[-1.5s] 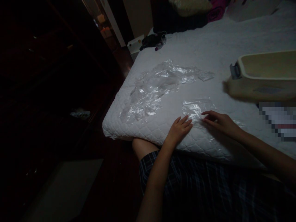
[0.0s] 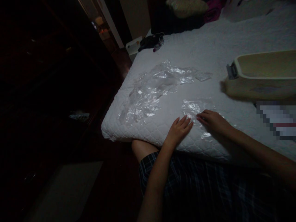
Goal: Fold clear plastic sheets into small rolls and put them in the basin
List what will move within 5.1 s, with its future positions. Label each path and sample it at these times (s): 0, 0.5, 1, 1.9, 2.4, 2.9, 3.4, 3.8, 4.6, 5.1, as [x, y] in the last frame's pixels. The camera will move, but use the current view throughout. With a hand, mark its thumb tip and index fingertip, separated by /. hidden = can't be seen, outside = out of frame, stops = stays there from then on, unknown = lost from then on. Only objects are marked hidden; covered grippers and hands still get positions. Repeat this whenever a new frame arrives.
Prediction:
small clear plastic sheet: [198, 113] [199, 113] [202, 115] [203, 115] [202, 114] [202, 113] [201, 112] [201, 112] [203, 113] [205, 114]
left hand: [187, 129]/[193, 124] [190, 129]/[193, 125] [195, 132]/[199, 128] [196, 133]/[199, 129] [195, 133]/[199, 130] [195, 134]/[199, 130] [195, 133]/[201, 129] [196, 134]/[199, 131] [196, 133]/[201, 129] [204, 135]/[206, 131]
right hand: [197, 118]/[195, 118] [204, 119]/[199, 116] [216, 136]/[205, 132] [212, 136]/[205, 134] [210, 125]/[207, 126] [205, 123]/[204, 122] [204, 124]/[202, 123] [203, 121]/[198, 119] [220, 126]/[213, 124] [228, 138]/[216, 134]

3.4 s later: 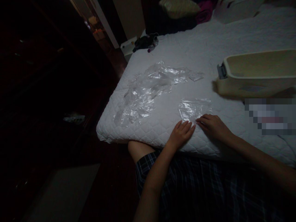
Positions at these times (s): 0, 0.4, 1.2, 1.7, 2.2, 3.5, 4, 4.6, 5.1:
left hand: [189, 132]/[195, 128] [190, 133]/[193, 130] [190, 132]/[194, 128] [197, 133]/[200, 130] stops
right hand: [198, 123]/[195, 122] [196, 120]/[192, 118] [212, 125]/[206, 123] [220, 135]/[209, 132] [216, 132]/[207, 129] [205, 123]/[201, 122] [221, 120]/[215, 119] [220, 121]/[221, 119] [211, 122]/[206, 120]

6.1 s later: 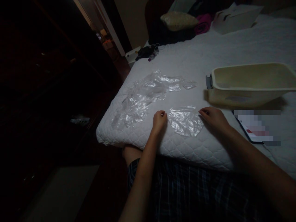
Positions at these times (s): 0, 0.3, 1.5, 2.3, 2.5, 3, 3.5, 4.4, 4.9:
left hand: [166, 114]/[166, 113] [170, 112]/[171, 115] [169, 116]/[171, 115] [170, 116]/[171, 114] [169, 116]/[171, 114] [174, 117]/[174, 117] [170, 116]/[170, 114] [169, 118]/[169, 118] [170, 121]/[169, 116]
right hand: [199, 112]/[198, 113] [192, 113]/[195, 114] [198, 114]/[197, 113] [198, 114]/[197, 112] [200, 112]/[200, 109] [187, 113]/[186, 115] [200, 113]/[200, 113] [196, 120]/[198, 115] [196, 120]/[197, 114]

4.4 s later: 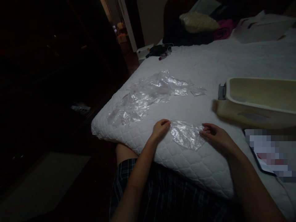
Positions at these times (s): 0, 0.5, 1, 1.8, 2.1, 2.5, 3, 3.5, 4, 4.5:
left hand: [170, 123]/[170, 123] [170, 126]/[170, 121] [171, 124]/[171, 123] [171, 128]/[171, 123] [171, 128]/[171, 124] [170, 131]/[172, 126] [172, 124]/[171, 120] [172, 122]/[171, 122] stops
right hand: [199, 131]/[202, 126] [199, 131]/[202, 124] [201, 131]/[202, 127] [198, 131]/[200, 127] [199, 131]/[201, 130] [201, 131]/[202, 129] [198, 128]/[201, 121] [198, 128]/[201, 120] [197, 129]/[195, 129] [197, 129]/[202, 116]

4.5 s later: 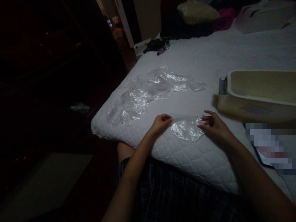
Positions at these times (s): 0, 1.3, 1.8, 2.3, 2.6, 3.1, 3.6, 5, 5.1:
small clear plastic sheet: [187, 128] [186, 129] [187, 129] [186, 130] [188, 129] [187, 130] [188, 130] [188, 135] [187, 134]
left hand: [173, 119]/[171, 119] [170, 131]/[174, 128] [170, 133]/[174, 129] [172, 126]/[173, 121] [172, 128]/[173, 122] [174, 127]/[175, 125] [176, 128]/[178, 121] [175, 138]/[175, 141] [174, 138]/[175, 140]
right hand: [198, 125]/[203, 112] [204, 134]/[197, 131] [203, 133]/[197, 129] [202, 134]/[196, 132] [205, 128]/[202, 124] [197, 129]/[194, 122] [197, 129]/[196, 122] [201, 135]/[199, 137] [201, 136]/[199, 140]

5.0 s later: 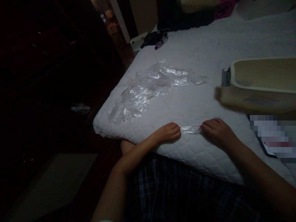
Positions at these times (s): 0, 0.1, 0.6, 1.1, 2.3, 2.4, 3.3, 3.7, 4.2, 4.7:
small clear plastic sheet: [191, 129] [190, 129] [191, 129] [195, 130] [190, 122] [186, 120] [179, 122] [179, 127] stops
left hand: [178, 133]/[178, 136] [177, 134]/[178, 136] [175, 145]/[179, 133] [175, 144]/[179, 132] [172, 142]/[172, 130] [173, 141]/[171, 129] [165, 134]/[170, 129] [174, 129]/[178, 126] [175, 131]/[179, 127] [177, 131]/[178, 128]
right hand: [204, 129]/[202, 131] [204, 130]/[202, 133] [215, 140]/[203, 131] [178, 145]/[176, 129] [206, 138]/[217, 122] [206, 138]/[216, 122] [182, 129]/[178, 120] [186, 128]/[179, 122] [189, 136]/[181, 128] [188, 134]/[182, 128]

